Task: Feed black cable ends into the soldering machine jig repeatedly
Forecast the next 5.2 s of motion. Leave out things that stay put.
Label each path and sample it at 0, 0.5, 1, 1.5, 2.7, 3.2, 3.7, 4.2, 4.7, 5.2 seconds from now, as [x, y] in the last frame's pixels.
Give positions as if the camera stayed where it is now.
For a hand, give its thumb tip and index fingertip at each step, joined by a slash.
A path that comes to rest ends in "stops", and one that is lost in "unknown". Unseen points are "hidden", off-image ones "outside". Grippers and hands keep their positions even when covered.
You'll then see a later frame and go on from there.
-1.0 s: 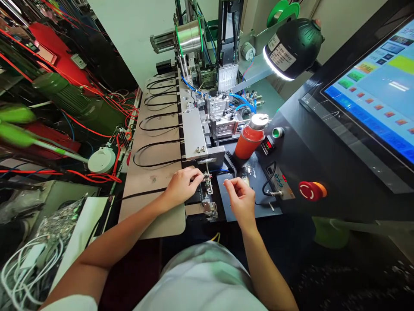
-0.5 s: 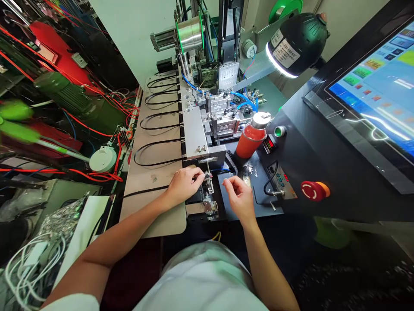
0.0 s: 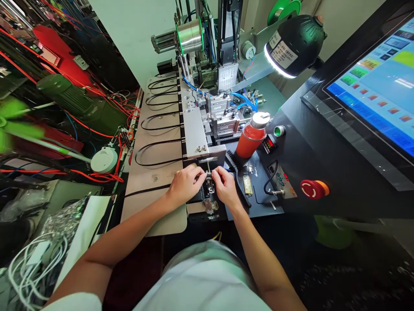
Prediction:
black cable: [130, 194] [129, 194] [129, 197] [133, 195] [126, 166] [127, 166] [128, 167] [132, 172] [138, 180] [135, 178]
left hand: [204, 174]/[203, 177] [203, 179]/[208, 178] [192, 177]/[193, 178] [193, 178]/[194, 178] [80, 174]/[78, 176] unknown
right hand: [212, 171]/[215, 181] [213, 171]/[215, 181] [220, 179]/[210, 175] [222, 208]/[214, 207] [228, 211]/[222, 207] [222, 208]/[215, 205] [231, 201]/[225, 201] [220, 197]/[220, 204] [224, 185]/[221, 192] [230, 186]/[228, 191]

